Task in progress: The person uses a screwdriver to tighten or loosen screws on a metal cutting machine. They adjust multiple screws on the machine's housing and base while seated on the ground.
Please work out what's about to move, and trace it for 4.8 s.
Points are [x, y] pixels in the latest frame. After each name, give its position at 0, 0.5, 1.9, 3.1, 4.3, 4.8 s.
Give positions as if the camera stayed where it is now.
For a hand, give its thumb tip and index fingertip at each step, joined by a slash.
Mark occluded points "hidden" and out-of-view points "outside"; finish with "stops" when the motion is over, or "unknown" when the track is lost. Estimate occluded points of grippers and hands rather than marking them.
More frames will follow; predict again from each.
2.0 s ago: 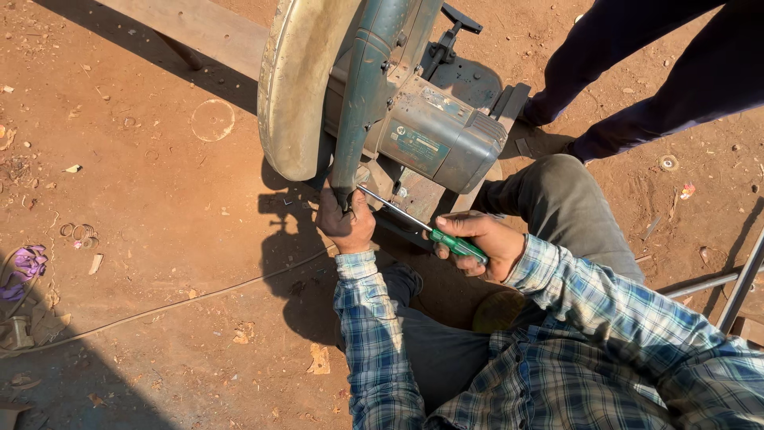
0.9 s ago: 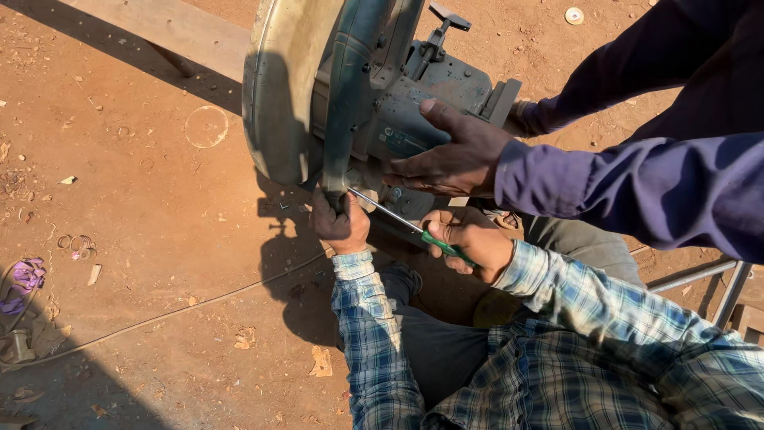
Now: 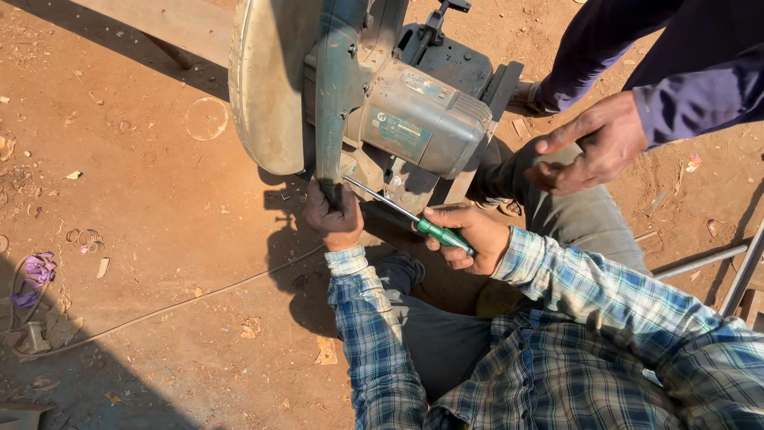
green-handled screwdriver: [413, 219] [407, 215] [395, 216] [406, 210] stops
left hand: [345, 182]/[324, 166] [337, 181]/[314, 169] [328, 182]/[314, 175] [337, 185]/[317, 180] [332, 216]/[304, 224] [391, 209]/[409, 200]
right hand: [427, 224]/[419, 225] [416, 224]/[425, 218] [405, 215]/[407, 233] [419, 224]/[416, 208] [419, 210]/[416, 227] [415, 206]/[419, 226]

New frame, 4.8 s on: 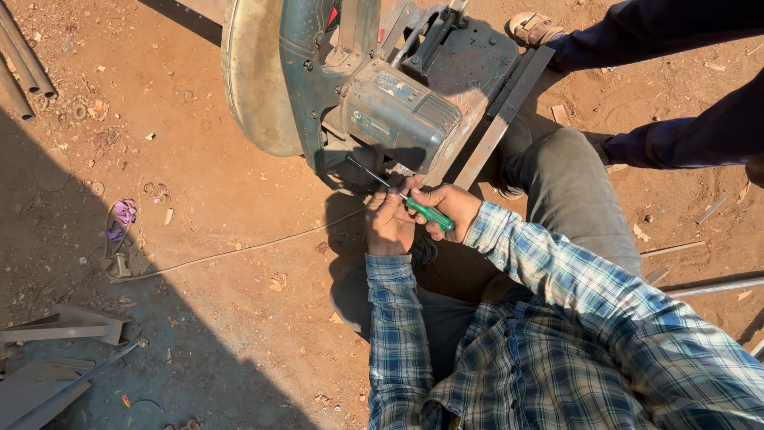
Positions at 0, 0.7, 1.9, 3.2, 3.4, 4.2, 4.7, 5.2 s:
left hand: [389, 189]/[408, 183] [415, 199]/[423, 187] [416, 196]/[413, 186] [417, 199]/[404, 181] [413, 200]/[405, 181] [338, 185]/[301, 178] [335, 161]/[315, 152] [337, 160]/[319, 150]
right hand: [413, 190]/[415, 209] [435, 203]/[427, 221] [434, 195]/[433, 205] [426, 208]/[431, 203] [417, 220]/[427, 208] [416, 221]/[422, 210] [414, 206]/[410, 211] [407, 210]/[411, 195]

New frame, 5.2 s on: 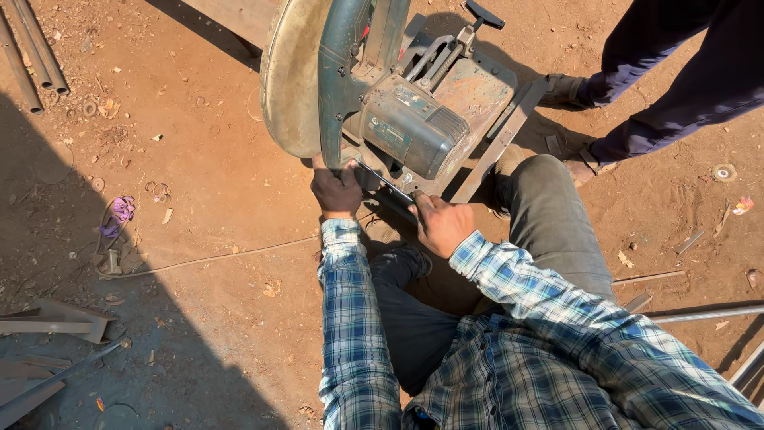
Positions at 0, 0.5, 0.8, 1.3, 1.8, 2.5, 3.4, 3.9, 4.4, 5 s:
right hand: [413, 209]/[417, 195] [410, 200]/[413, 213] [411, 197]/[417, 218] [415, 199]/[414, 204] [413, 211]/[410, 204] [421, 217]/[407, 197] [403, 216]/[404, 206] [417, 217]/[418, 195] [407, 212]/[406, 197] [413, 211]/[410, 207]

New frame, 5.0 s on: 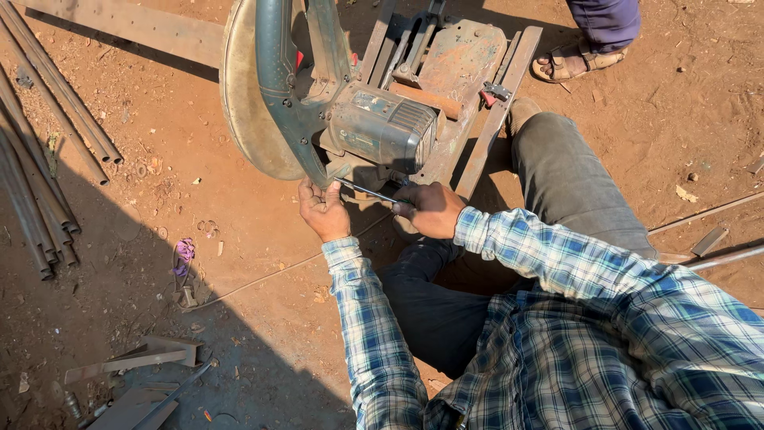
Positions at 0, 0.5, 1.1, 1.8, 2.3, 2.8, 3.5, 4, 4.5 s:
green-handled screwdriver: [389, 199] [403, 192] [372, 172] [370, 173] [368, 171] [369, 174] [367, 178] [362, 178] [361, 185]
left hand: [337, 184]/[316, 171] [322, 166]/[278, 150] [301, 145]/[270, 126] [302, 144]/[275, 125] [303, 143]/[276, 124] [304, 143]/[277, 124] [379, 180]/[374, 165] [381, 189]/[369, 170] [388, 180]/[378, 159]
right hand: [397, 209]/[398, 204] [421, 209]/[414, 182] [393, 189]/[393, 164] [392, 189]/[390, 168] [405, 194]/[381, 172] [400, 197]/[383, 179] [385, 171]/[394, 156] [409, 193]/[424, 190] [400, 214]/[410, 196]

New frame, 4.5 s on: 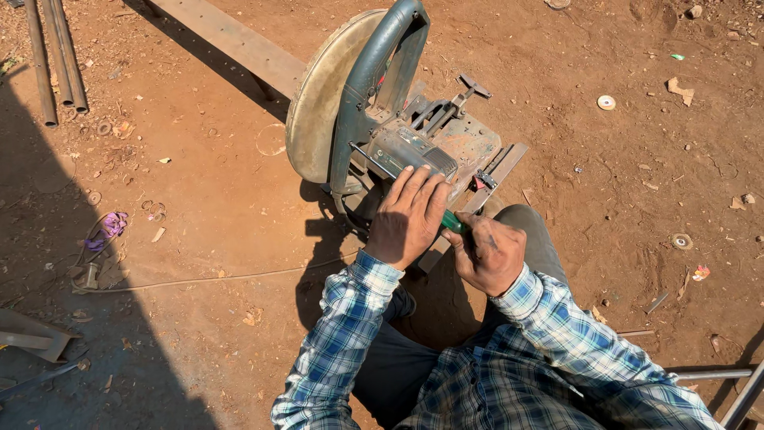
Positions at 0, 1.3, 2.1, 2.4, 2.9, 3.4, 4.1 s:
left hand: [437, 204]/[443, 181] [437, 206]/[439, 191] [360, 166]/[329, 130] [363, 149]/[347, 122] [366, 149]/[352, 127] [363, 151]/[345, 129] [361, 151]/[344, 131]
right hand: [447, 232]/[461, 220] [445, 217]/[453, 205] [442, 206]/[439, 214] [440, 203]/[447, 196] [434, 207]/[430, 211] [430, 211]/[432, 203] [429, 208]/[426, 202]

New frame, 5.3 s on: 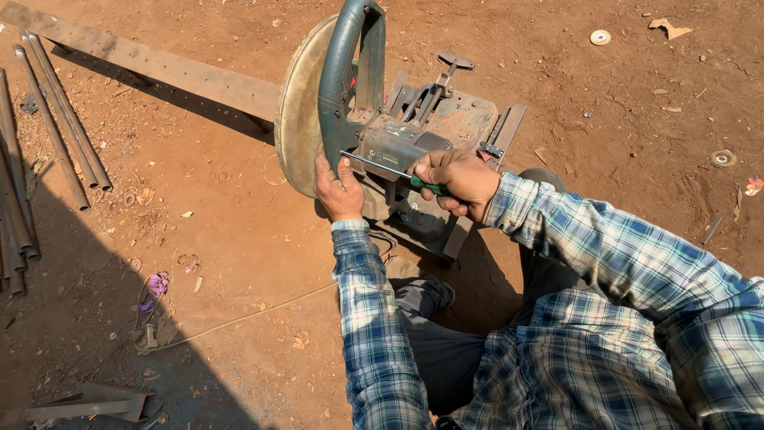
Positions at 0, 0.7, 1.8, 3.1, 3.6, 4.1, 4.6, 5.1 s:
green-handled screwdriver: [406, 176] [404, 183] [403, 174] [412, 174] [434, 159] stops
left hand: [343, 157]/[325, 143] [344, 157]/[325, 143] [344, 158]/[323, 145] [342, 158]/[322, 146] [366, 140]/[333, 126] [368, 139]/[340, 131] stops
right hand: [418, 184]/[412, 170] [417, 195]/[410, 180] [434, 195]/[413, 171] [427, 189]/[425, 172] [451, 174]/[447, 152] [452, 176]/[445, 155] [451, 175]/[445, 153] [463, 176]/[440, 155]

